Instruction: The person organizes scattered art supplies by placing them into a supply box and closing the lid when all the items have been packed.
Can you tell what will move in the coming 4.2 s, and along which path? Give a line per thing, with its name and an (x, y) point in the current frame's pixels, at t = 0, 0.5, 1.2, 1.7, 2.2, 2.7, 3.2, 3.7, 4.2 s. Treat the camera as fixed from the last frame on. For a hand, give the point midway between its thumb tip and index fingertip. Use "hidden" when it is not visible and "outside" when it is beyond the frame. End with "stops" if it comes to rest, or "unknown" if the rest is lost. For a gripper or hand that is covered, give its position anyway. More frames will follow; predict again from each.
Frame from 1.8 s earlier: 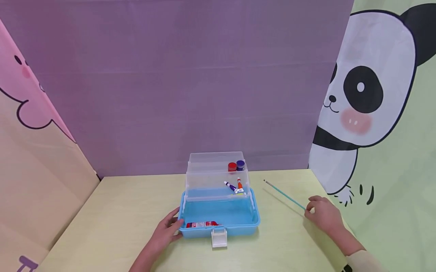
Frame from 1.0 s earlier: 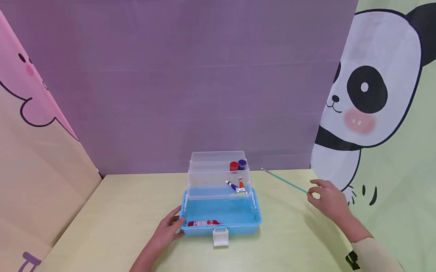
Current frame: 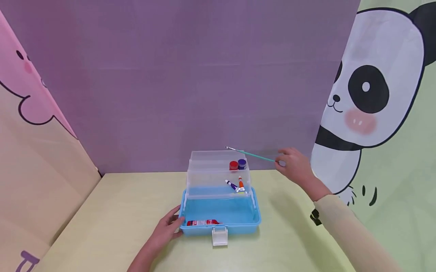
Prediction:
teal paintbrush: (253, 155) (238, 148) (222, 145) (217, 148) (217, 149) (214, 158) stops
left hand: (178, 209) (178, 209) (178, 208) (179, 208) (178, 209) (178, 208) (178, 209) (178, 209) (172, 195)
right hand: (269, 162) (254, 155) (238, 151) (230, 153) (230, 155) (236, 148) (251, 156) (254, 167) (251, 172)

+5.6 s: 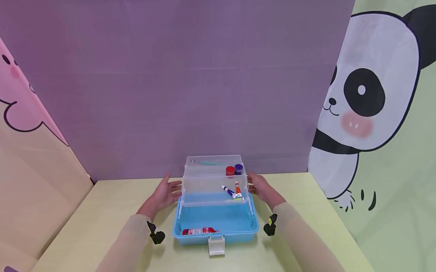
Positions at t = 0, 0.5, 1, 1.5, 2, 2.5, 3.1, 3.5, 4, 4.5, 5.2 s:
left hand: (172, 175) (174, 175) (175, 174) (174, 172) (173, 169) (172, 168) (171, 168) (170, 169) (170, 171) (173, 170) (179, 167)

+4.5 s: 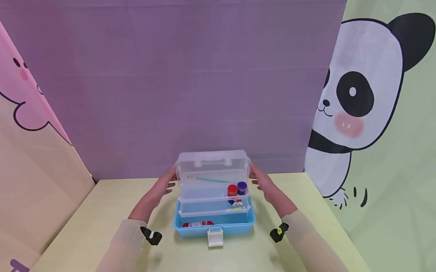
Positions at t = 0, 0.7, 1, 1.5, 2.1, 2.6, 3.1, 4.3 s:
blue supply box with clear hinged lid: (214, 197) (214, 199) (214, 200) (214, 204) (214, 206) stops
left hand: (173, 169) (178, 166) (179, 171) (179, 184) (178, 194) (178, 198) (178, 203) (178, 209)
right hand: (241, 167) (236, 167) (235, 172) (236, 184) (235, 193) (235, 198) (237, 203) (237, 208)

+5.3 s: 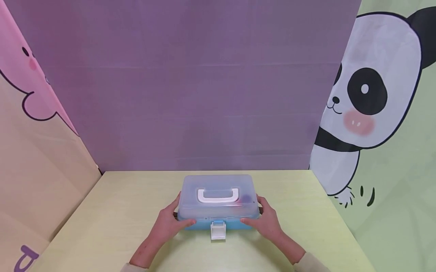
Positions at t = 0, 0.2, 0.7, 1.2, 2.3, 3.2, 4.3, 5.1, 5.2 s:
right hand: (240, 205) (241, 206) (241, 206) (240, 206) (225, 219) (215, 224) (216, 228) (213, 223) (213, 223)

